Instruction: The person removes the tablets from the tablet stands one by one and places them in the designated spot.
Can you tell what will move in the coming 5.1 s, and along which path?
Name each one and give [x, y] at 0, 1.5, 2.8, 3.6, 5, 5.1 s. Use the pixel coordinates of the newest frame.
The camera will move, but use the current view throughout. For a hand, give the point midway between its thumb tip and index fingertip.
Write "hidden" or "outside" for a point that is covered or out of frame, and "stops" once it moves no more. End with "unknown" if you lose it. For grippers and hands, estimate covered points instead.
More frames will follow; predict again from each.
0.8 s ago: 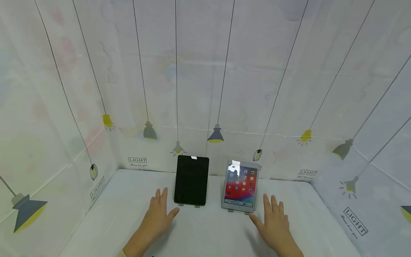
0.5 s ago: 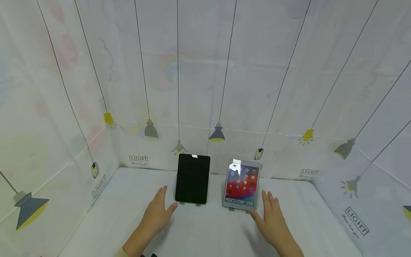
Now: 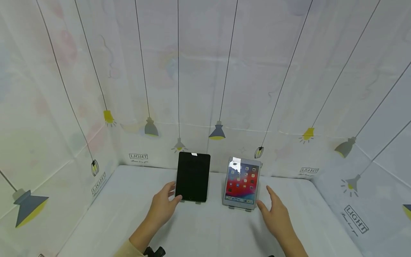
left hand: [184, 187] [217, 176] [228, 165] [231, 163] [234, 165] [234, 164]
right hand: [266, 192] [275, 180] [270, 171] [267, 169] [263, 169] [263, 169]

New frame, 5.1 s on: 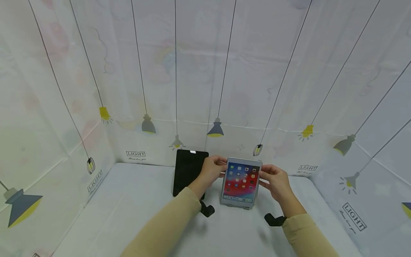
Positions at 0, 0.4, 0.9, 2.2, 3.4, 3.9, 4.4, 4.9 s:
white tablet with lit screen: [241, 182] [241, 183] [242, 189] [242, 207] [244, 224] [244, 228] [243, 233] [244, 237]
left hand: [232, 162] [232, 162] [232, 166] [230, 182] [232, 196] [231, 201] [231, 206] [231, 210]
right hand: [262, 167] [263, 167] [263, 171] [262, 187] [263, 200] [263, 205] [263, 210] [263, 214]

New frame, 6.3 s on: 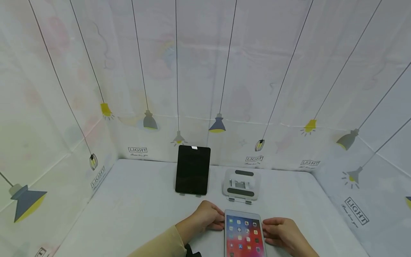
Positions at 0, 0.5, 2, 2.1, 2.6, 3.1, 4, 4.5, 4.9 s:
left hand: [230, 216] [228, 215] [210, 200] [208, 198] [195, 188] [183, 178] [175, 165] [180, 158] [182, 153]
right hand: [268, 221] [269, 222] [259, 198] [257, 196] [245, 183] [237, 175] [225, 164] [220, 161] [219, 157]

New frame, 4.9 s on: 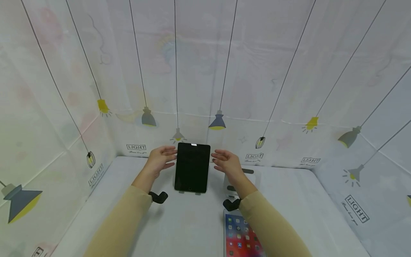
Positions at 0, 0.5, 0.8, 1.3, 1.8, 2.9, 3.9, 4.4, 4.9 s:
black tablet with dark screen: [193, 168] [193, 168] [193, 169] [192, 169] [193, 169] [192, 181] [191, 198] [190, 206] [190, 214]
left hand: [181, 151] [183, 151] [183, 150] [184, 151] [184, 151] [184, 159] [183, 173] [182, 181] [182, 188]
right hand: [219, 155] [217, 153] [216, 154] [214, 155] [215, 155] [216, 161] [215, 176] [214, 183] [213, 189]

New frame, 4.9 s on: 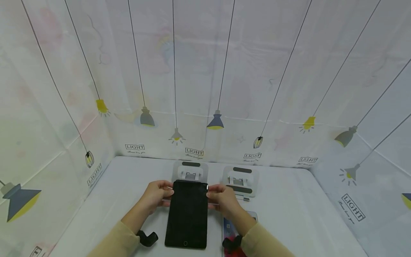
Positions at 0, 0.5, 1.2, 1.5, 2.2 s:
black tablet with dark screen: [188, 213] [187, 218] [187, 224] [187, 227] [187, 230]
left hand: [180, 188] [180, 192] [179, 198] [179, 200] [178, 202]
right hand: [212, 189] [211, 194] [210, 200] [211, 201] [213, 205]

